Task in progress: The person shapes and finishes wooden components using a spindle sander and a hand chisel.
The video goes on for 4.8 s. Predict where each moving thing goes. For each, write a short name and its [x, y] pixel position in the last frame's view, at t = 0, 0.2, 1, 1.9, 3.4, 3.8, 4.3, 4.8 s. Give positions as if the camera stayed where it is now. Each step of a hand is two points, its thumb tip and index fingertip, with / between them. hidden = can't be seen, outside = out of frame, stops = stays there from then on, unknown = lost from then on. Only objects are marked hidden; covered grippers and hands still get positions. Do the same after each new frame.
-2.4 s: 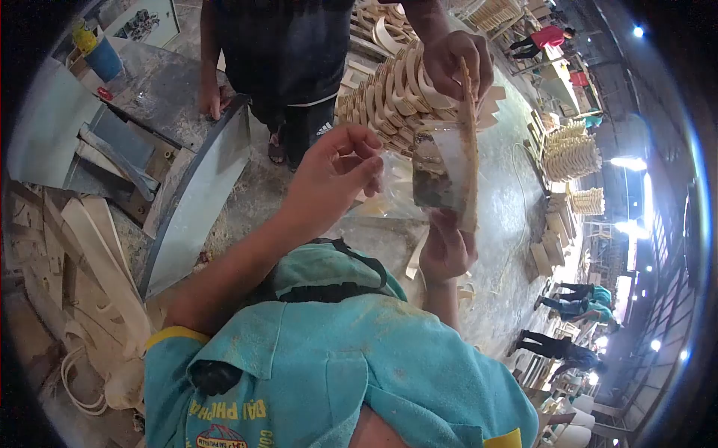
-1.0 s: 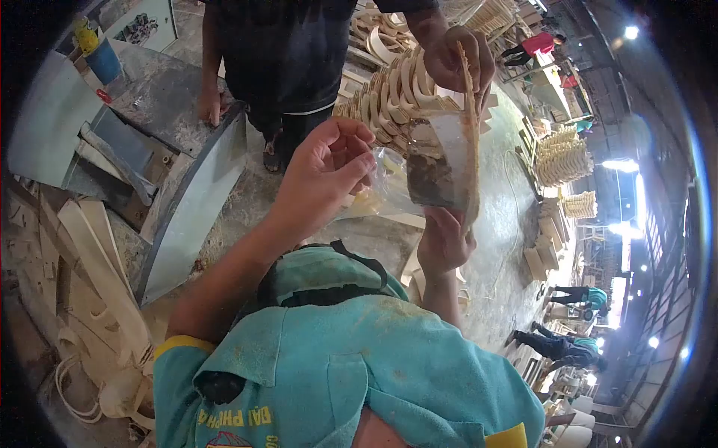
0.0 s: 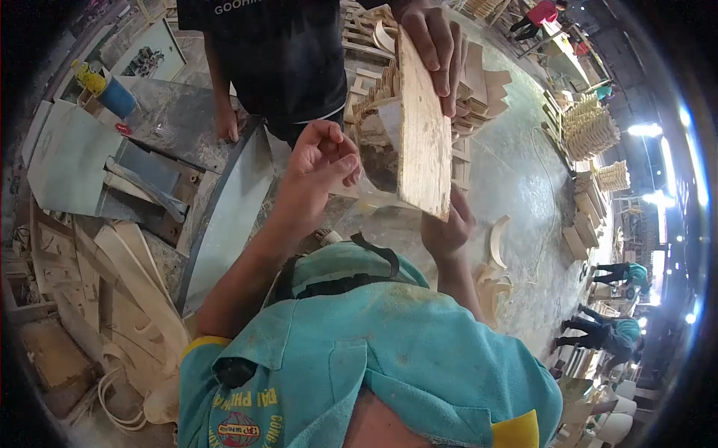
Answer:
clear plastic bag with yellow glue: [370, 193] [367, 191] [374, 170] [357, 178] [358, 193] [353, 186] [355, 188] [368, 168]
left hand: [354, 156]/[337, 139] [350, 155]/[335, 138] [344, 143]/[334, 133] [335, 152]/[320, 142] [340, 160]/[333, 150] [325, 166]/[320, 149] [332, 169]/[326, 156] [347, 148]/[343, 133]
right hand: [426, 196]/[425, 184] [424, 195]/[425, 185] [422, 185]/[429, 170] [414, 182]/[418, 170] [406, 183]/[411, 172] [398, 186]/[392, 179] [394, 190]/[386, 181] [404, 177]/[400, 169]

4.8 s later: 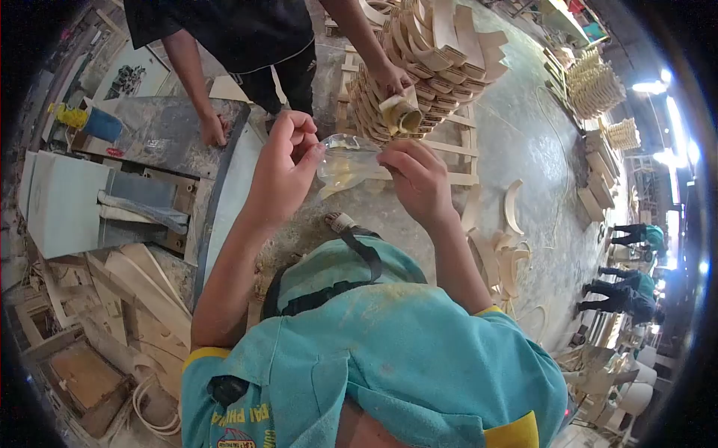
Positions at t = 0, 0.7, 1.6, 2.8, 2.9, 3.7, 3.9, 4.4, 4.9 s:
clear plastic bag with yellow glue: [348, 164] [342, 154] [369, 166] [243, 156] [228, 161] [229, 140] [241, 132] [229, 152] [241, 113]
left hand: [320, 147]/[313, 131] [318, 135]/[313, 119] [364, 168]/[350, 148] [183, 153]/[142, 162] [160, 159]/[117, 175] [161, 142]/[125, 153] [174, 137]/[138, 150] [171, 147]/[141, 158] [191, 104]/[181, 99]
right hand: [391, 166]/[384, 159] [381, 159]/[378, 150] [363, 173]/[389, 164] [269, 213]/[255, 122] [272, 209]/[250, 127] [332, 150]/[325, 131] [339, 144]/[325, 130] [329, 158]/[330, 138] [468, 66]/[457, 59]

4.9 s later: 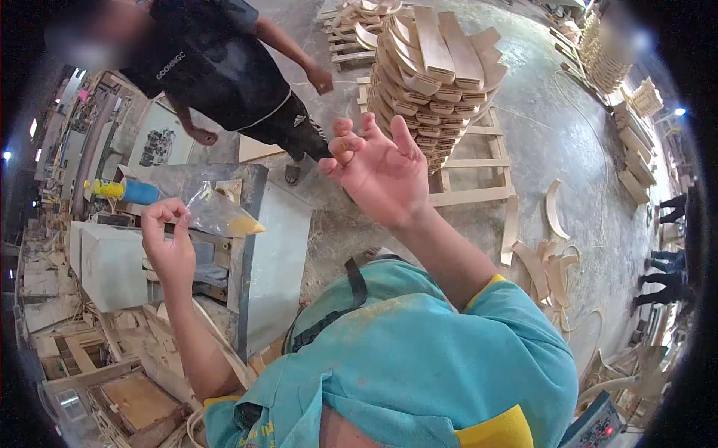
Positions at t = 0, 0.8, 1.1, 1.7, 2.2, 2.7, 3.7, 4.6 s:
clear plastic bag with yellow glue: [222, 213] [183, 121] [192, 127] [189, 158] [184, 178] hidden hidden hidden
left hand: [184, 213]/[173, 215] [145, 113]/[146, 105] [158, 99]/[159, 84] [169, 145]/[165, 138] [168, 181]/[161, 176] [365, 224]/[362, 220] [603, 109]/[599, 110] [558, 43]/[553, 43]
right hand: [401, 114]/[380, 114] [463, 121]/[453, 122] [468, 203]/[464, 205] [471, 236]/[465, 235] [472, 226]/[466, 223] [599, 238]/[597, 234] [575, 241]/[571, 243] [622, 98]/[622, 100]

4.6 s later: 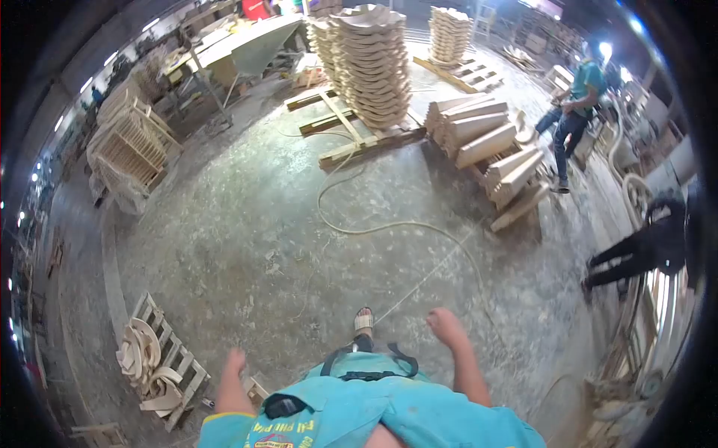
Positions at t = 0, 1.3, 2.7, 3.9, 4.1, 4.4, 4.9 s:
left hand: [243, 352]/[242, 349] [241, 81]/[240, 85] [248, 23]/[250, 23] [247, 27]/[248, 26] [248, 24]/[249, 24] [255, 23]/[258, 23] [257, 24]/[259, 24]
right hand: [428, 321]/[431, 315] [320, 99]/[324, 104] [256, 29]/[256, 27] stops

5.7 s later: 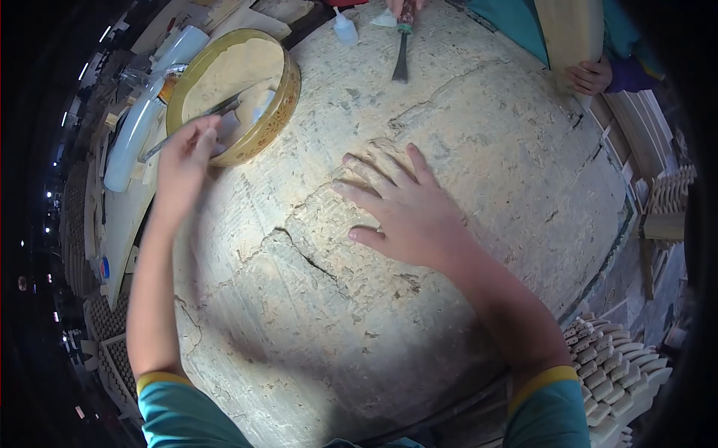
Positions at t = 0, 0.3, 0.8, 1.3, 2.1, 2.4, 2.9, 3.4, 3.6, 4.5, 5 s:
wooden-handled hand chisel: [191, 125] [199, 109] [189, 132] [146, 115] outside outside outside outside hidden hidden hidden
left hand: [214, 135]/[219, 126] [207, 116]/[210, 111] [207, 131]/[214, 121] [175, 122]/[172, 113] outside outside outside outside unknown

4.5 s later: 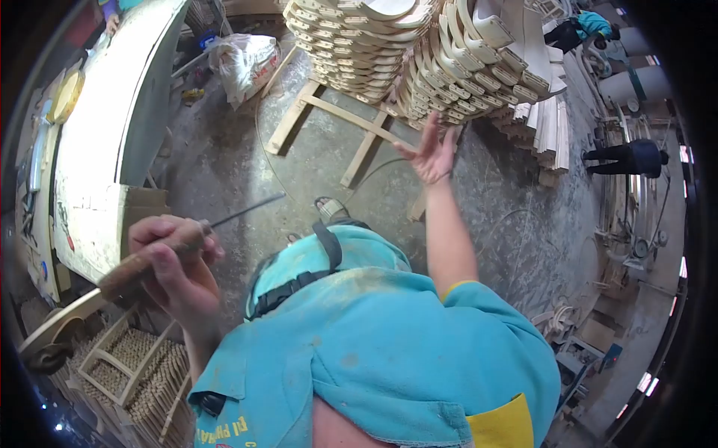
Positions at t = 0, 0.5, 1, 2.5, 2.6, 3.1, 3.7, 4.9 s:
wooden-handled hand chisel: [185, 239] [220, 250] [265, 293] [248, 292] [248, 291] [243, 283] [155, 293] [178, 251]
left hand: [148, 247]/[167, 220] [183, 282]/[183, 234] [290, 346]/[253, 301] [273, 343]/[225, 304] [273, 342]/[225, 304] [262, 336]/[218, 291] [175, 312]/[144, 277] [180, 243]/[176, 234]
right hand: [393, 168]/[386, 164] [334, 227]/[336, 222] [321, 252]/[323, 243] [307, 241]/[309, 242] [306, 242]/[308, 241] [307, 245]/[307, 244] [334, 186]/[325, 185] [348, 214]/[340, 218]

